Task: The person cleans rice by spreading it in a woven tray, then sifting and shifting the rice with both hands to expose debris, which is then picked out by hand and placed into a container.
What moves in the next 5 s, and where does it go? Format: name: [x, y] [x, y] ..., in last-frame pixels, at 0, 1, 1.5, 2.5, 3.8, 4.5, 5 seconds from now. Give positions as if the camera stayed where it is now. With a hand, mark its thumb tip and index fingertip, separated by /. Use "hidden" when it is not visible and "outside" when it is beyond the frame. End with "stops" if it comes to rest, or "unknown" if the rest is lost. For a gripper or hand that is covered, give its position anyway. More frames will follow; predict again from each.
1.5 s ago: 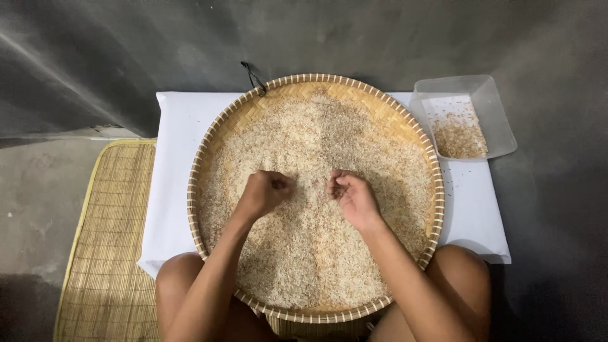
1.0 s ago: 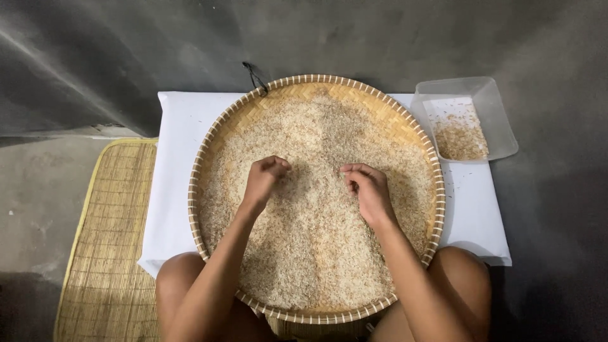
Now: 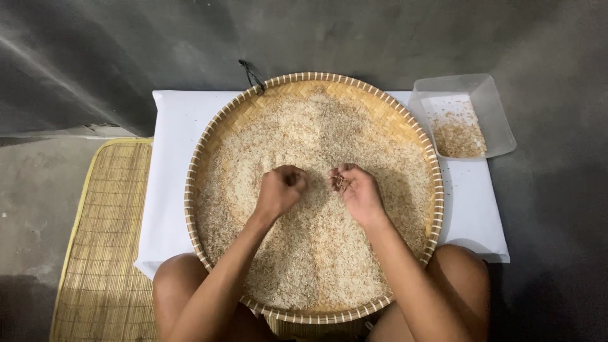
pile of rice grains: [313, 200] [313, 200] [313, 200] [311, 192] [303, 195] [304, 200] [300, 197]
left hand: [306, 184]/[308, 181] [288, 171]/[294, 169] [391, 131]/[392, 143] [302, 104]/[284, 88] [301, 278]/[296, 215] [309, 250]/[310, 198] [292, 229]/[314, 188]
right hand: [342, 172]/[340, 167] [337, 189]/[332, 187] [408, 132]/[404, 144] [311, 108]/[322, 93] [326, 277]/[331, 214] [322, 247]/[314, 205] [331, 234]/[320, 198]

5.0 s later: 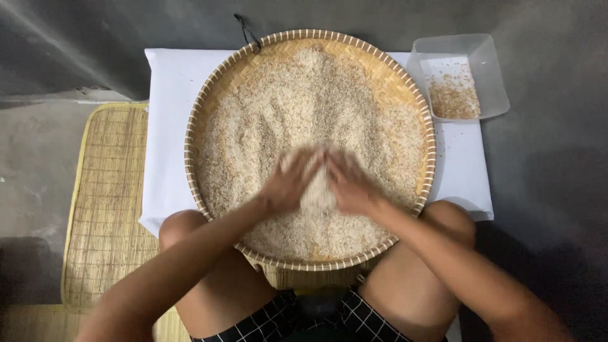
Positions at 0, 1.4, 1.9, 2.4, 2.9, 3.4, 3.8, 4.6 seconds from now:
left hand: [297, 192]/[320, 152] [308, 146]/[302, 105] [313, 253]/[316, 189] [307, 142]/[299, 102] [283, 201]/[269, 169] [297, 189]/[309, 138] [314, 122]/[307, 87] [284, 141]/[301, 104]
right hand: [335, 199]/[325, 163] [334, 138]/[337, 104] [328, 241]/[322, 197] [327, 124]/[336, 98] [344, 208]/[355, 176] [336, 191]/[322, 141] [324, 114]/[327, 89] [322, 140]/[310, 108]

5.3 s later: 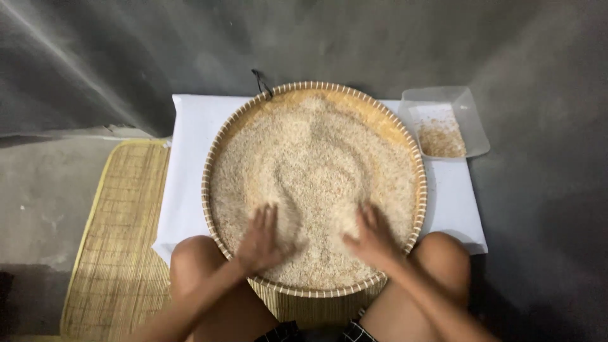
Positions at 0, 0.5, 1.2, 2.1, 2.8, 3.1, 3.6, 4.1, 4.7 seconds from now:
left hand: [299, 241]/[278, 201] [329, 243]/[302, 195] [315, 165]/[308, 134] [304, 221]/[317, 182] [297, 183]/[314, 159] [298, 189]/[315, 178] [319, 211]/[321, 210] [302, 178]/[305, 178] [306, 192]/[308, 192]
right hand: [341, 234]/[357, 202] [318, 230]/[329, 196] [321, 164]/[321, 143] [331, 209]/[316, 185] [343, 194]/[328, 175] [344, 200]/[325, 185] [342, 198]/[330, 188] [329, 201]/[325, 196] [326, 196]/[323, 193]

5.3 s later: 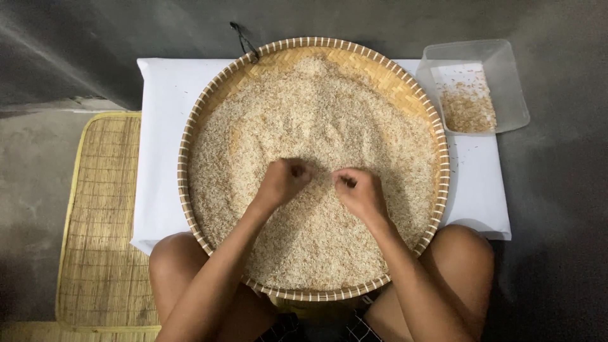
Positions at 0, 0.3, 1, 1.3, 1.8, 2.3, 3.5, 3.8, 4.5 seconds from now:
left hand: [307, 175]/[310, 177] [303, 168]/[306, 169] [304, 167]/[308, 171] [295, 181]/[298, 180] [289, 198]/[291, 200] [295, 172]/[295, 171] [299, 171]/[303, 166] stops
right hand: [336, 185]/[330, 178] [323, 193]/[321, 188] [321, 202]/[319, 198] [324, 189]/[320, 186] [324, 183]/[319, 180] [307, 197]/[304, 197] [341, 195]/[335, 191] [337, 199]/[335, 199] [327, 187]/[325, 180]

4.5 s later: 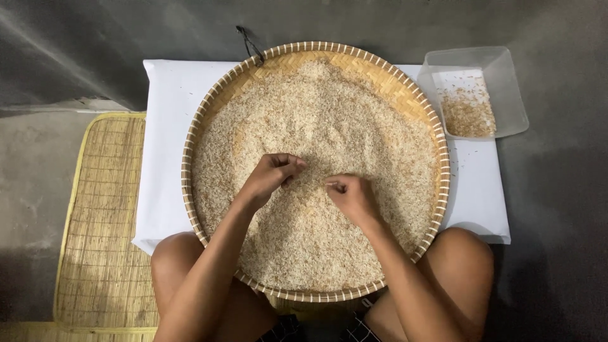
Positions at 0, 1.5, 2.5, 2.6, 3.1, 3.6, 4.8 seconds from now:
left hand: [302, 171]/[306, 168] [291, 168]/[291, 167] [296, 173]/[296, 171] [297, 181]/[297, 179] [296, 183]/[296, 181] [298, 194]/[299, 195] [303, 159]/[309, 165]
right hand: [329, 190]/[326, 183] [347, 170]/[340, 163] [350, 169]/[343, 162] [350, 169]/[344, 161] [351, 168]/[345, 160] [353, 169]/[346, 163] [347, 183]/[340, 177]

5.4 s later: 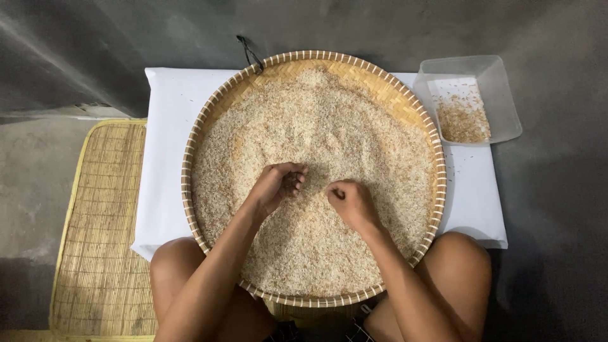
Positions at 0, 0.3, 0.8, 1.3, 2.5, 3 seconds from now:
right hand: [330, 196]/[326, 192] [351, 178]/[349, 173] [332, 197]/[329, 194] [349, 196]/[344, 191] [339, 206]/[335, 202] [343, 191]/[338, 188]

